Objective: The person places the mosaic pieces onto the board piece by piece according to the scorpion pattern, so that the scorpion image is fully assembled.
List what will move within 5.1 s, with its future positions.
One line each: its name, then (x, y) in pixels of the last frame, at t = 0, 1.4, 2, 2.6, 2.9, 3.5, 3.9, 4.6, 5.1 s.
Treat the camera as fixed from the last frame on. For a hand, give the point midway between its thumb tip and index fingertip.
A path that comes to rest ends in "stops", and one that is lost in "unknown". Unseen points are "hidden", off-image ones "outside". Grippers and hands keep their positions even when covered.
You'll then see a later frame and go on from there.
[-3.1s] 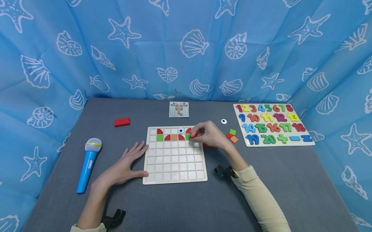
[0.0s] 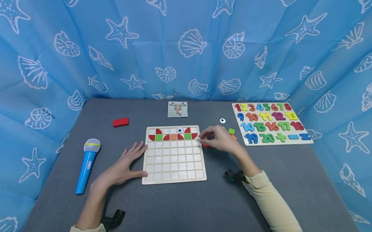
green square tile: hidden (217, 142) (218, 143) (183, 142) (169, 143) (166, 144) stops
right hand: (203, 140) (220, 143) (221, 142) (187, 143) (174, 145) (172, 144) (196, 141) (234, 131) (234, 132)

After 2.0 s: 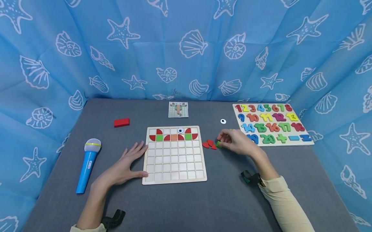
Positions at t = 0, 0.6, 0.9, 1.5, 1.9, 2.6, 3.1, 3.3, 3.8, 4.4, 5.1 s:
green square tile: (219, 144) (183, 142) (170, 144) (167, 145) stops
green square tile: (232, 132) (232, 132) (232, 132) (232, 132) (232, 132) (232, 132) (232, 132) (233, 133) (216, 131) (183, 144) (181, 144)
right hand: (221, 143) (188, 143) (174, 145) (172, 144) (196, 141) (234, 131) (234, 133) (235, 133) (220, 131) (187, 144) (193, 137)

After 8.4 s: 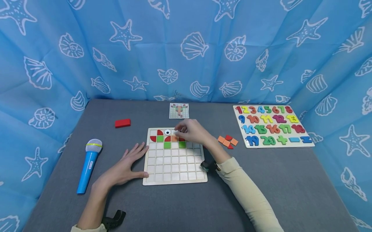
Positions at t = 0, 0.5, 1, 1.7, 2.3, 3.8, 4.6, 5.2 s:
red quarter-circle tile: (228, 138) (228, 138) (228, 138) (228, 137) (224, 136) (182, 152) stops
red quarter-circle tile: (210, 144) (210, 144) (210, 144) (210, 144) (210, 144) hidden (210, 143) (181, 148)
right hand: (179, 133) (213, 136) (231, 138) (231, 138) (228, 136) (202, 142) (214, 143) (184, 147)

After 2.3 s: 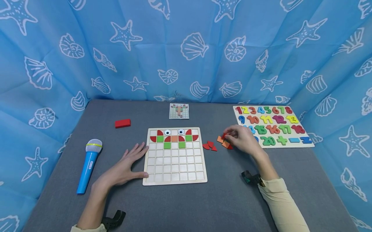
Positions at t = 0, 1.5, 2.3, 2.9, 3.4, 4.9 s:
red quarter-circle tile: (224, 136) (182, 152) stops
red quarter-circle tile: (210, 144) hidden (210, 143) (181, 148) (167, 152) (168, 152)
right hand: (228, 136) (202, 142) (214, 144) (184, 147) (171, 153) (222, 138)

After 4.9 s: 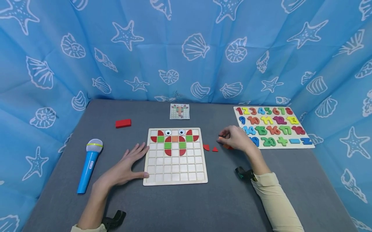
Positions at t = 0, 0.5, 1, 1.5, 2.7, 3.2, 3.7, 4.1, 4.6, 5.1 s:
orange square tile: (221, 139) (212, 137) (183, 144) (175, 145) stops
orange square tile: (227, 146) (227, 146) (227, 146) (227, 146) (226, 145) (226, 138) (193, 149) (177, 152) stops
orange square tile: (235, 143) (235, 143) (235, 143) (235, 143) (235, 143) (235, 143) (235, 143) (235, 143) (235, 143) (227, 144)
right hand: (223, 138) (215, 137) (187, 145) (179, 147) (228, 145) (227, 143) (198, 149) (181, 154) (191, 149) (232, 141)

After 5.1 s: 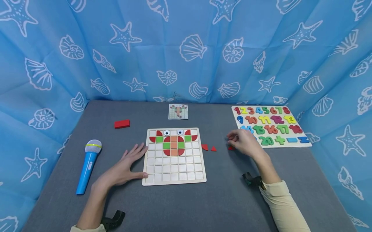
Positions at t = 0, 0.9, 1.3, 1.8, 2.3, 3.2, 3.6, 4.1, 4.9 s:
orange square tile: (225, 143) (211, 144) (184, 155) (173, 160) stops
red quarter-circle tile: (205, 147) (205, 147) (205, 147) (205, 147) (205, 147) (204, 146) (204, 146) (200, 147) (175, 167)
right hand: (230, 141) (214, 145) (188, 157) (179, 160) (178, 161) (187, 153) (206, 147) (205, 148) (178, 169)

